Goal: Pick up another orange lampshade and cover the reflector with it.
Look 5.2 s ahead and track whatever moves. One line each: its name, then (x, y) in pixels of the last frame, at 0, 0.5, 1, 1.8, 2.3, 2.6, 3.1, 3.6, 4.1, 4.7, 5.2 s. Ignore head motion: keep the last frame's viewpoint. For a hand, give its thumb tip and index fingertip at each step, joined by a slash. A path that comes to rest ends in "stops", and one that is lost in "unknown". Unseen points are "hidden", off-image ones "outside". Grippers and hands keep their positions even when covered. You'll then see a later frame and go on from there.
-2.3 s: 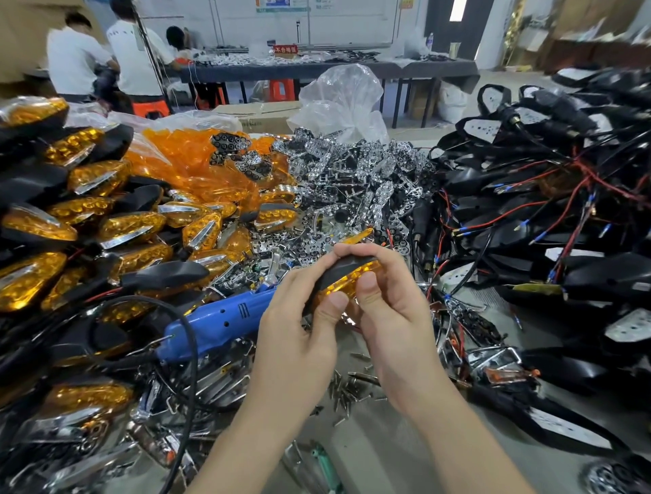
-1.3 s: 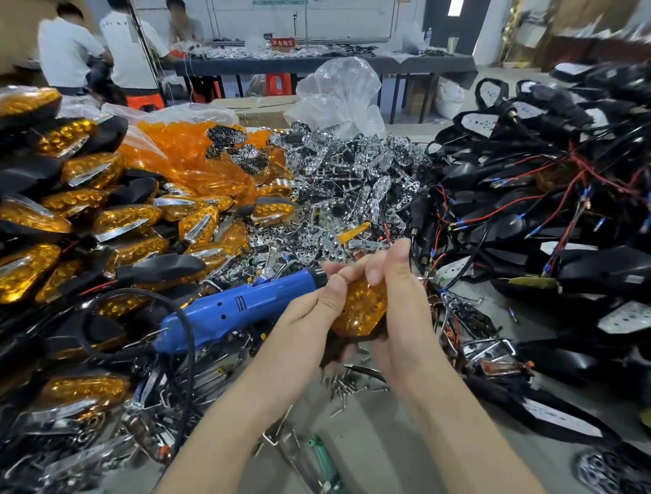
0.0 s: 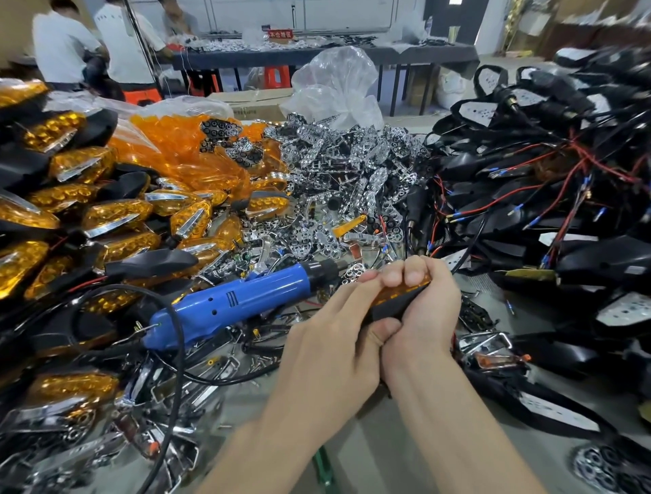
black turn signal with orange lampshade: (394, 300) (394, 302) (394, 294) (427, 306) (424, 303) (422, 300) (417, 302) (418, 304) (409, 306) (374, 311) (373, 309)
chrome trim strip: (282, 472) (282, 472) (282, 472) (282, 472) (282, 472) (282, 472) (286, 463) (298, 466) (304, 294) (344, 287) (343, 287)
left hand: (389, 320)/(392, 276) (387, 331)/(390, 276) (375, 322)/(377, 276) (346, 442)/(346, 399) (250, 348)/(275, 338) (253, 384)/(273, 383) (292, 408)/(294, 406) (304, 422)/(302, 420) (294, 285)/(303, 300) (325, 270)/(331, 312) (334, 294)/(333, 275)

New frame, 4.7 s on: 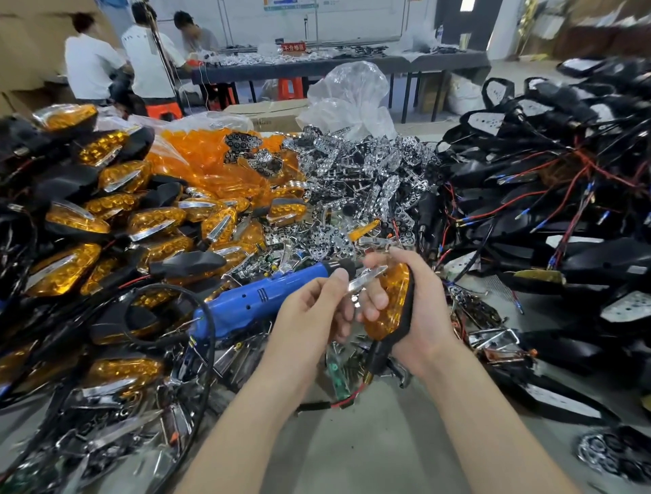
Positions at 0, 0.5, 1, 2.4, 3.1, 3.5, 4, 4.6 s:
black turn signal with orange lampshade: (390, 306) (388, 305) (405, 294) (407, 295) (406, 295) (407, 283) (430, 290) (417, 286)
chrome trim strip: (365, 279) (365, 280) (386, 275) (396, 285) (395, 289) (397, 274) (410, 294) (392, 287)
left hand: (345, 269)/(351, 306) (353, 290)/(352, 273) (378, 292)/(385, 267) (414, 342)/(399, 275) (394, 335)/(390, 288) (392, 320)/(390, 272) (360, 309)/(370, 302) (361, 323)/(369, 315)
right hand: (384, 247)/(359, 265) (381, 249)/(372, 273) (405, 239)/(410, 267) (434, 243)/(421, 262) (429, 244)/(418, 264) (429, 236)/(419, 253) (434, 239)/(441, 263) (438, 233)/(421, 257)

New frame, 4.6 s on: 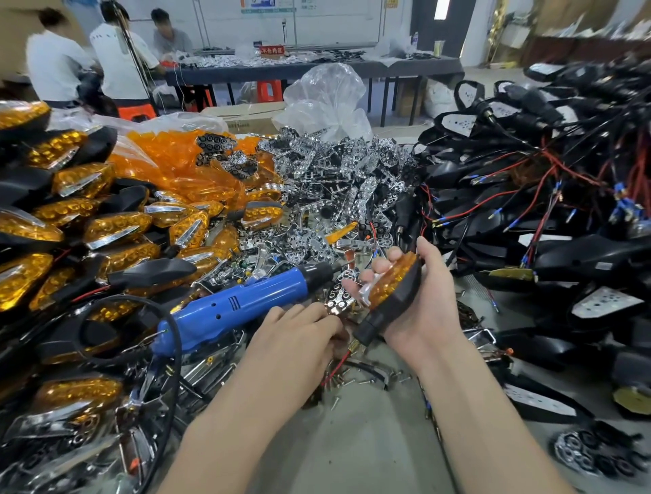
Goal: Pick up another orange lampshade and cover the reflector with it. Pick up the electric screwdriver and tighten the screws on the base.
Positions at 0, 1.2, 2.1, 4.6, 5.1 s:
black turn signal with orange lampshade: (394, 288) (325, 288) (327, 295) (370, 283) (361, 287)
left hand: (338, 329)/(346, 320) (313, 277)/(318, 267) (314, 280)/(327, 263) unknown
right hand: (413, 233)/(396, 259) (330, 254)/(315, 250) (330, 257)/(314, 254) (396, 230)/(359, 241) (382, 240)/(351, 247)

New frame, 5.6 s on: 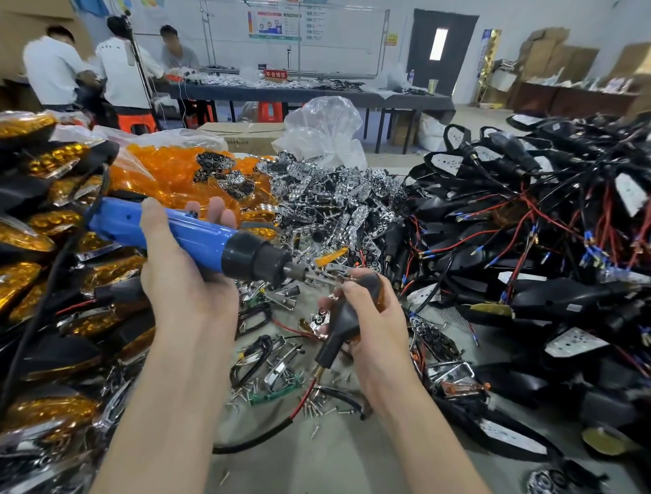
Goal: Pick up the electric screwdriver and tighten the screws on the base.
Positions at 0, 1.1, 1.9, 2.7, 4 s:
black turn signal with orange lampshade: (351, 311) (353, 321) (355, 312) (365, 323) (360, 320)
blue electric screwdriver: (195, 239) (197, 281) (195, 284) stops
left hand: (160, 205)/(190, 211) (181, 240)/(194, 250) (180, 242)/(194, 252) stops
right hand: (339, 286)/(344, 277) (349, 274)/(344, 287) (375, 277)/(353, 283) (361, 281)/(357, 293) (382, 266)/(360, 285)

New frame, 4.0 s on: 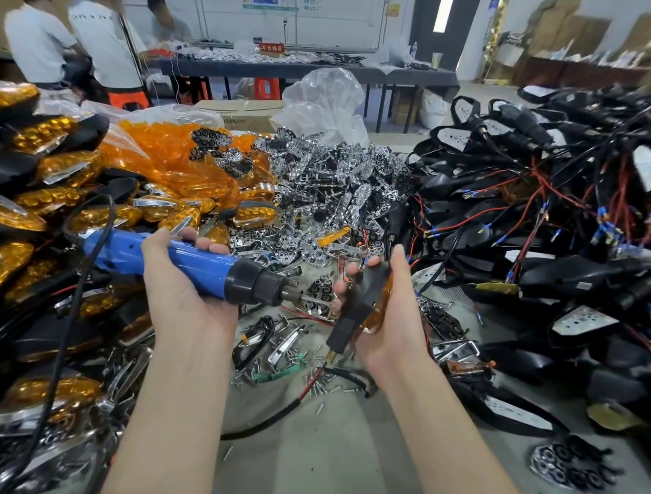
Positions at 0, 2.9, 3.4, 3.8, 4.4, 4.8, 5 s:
blue electric screwdriver: (193, 267) hidden (224, 220) (225, 222) (227, 225) (230, 233) (229, 233)
right hand: (388, 244)/(365, 263) (379, 255)/(357, 277) (380, 255)/(356, 276) (377, 256)/(354, 277) (375, 257)/(354, 277) (375, 262)/(354, 278) (372, 262)/(353, 279)

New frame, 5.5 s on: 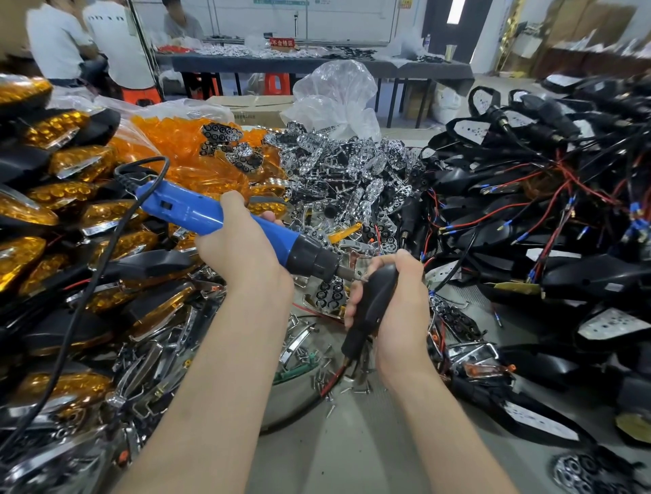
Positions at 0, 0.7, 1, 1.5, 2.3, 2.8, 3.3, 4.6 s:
left hand: (242, 197)/(228, 205) (241, 197)/(230, 205) (241, 197)/(228, 209) (243, 199)/(228, 209) (249, 193)/(242, 201) (246, 196)/(224, 208) (249, 198)/(230, 208) (249, 197)/(232, 207)

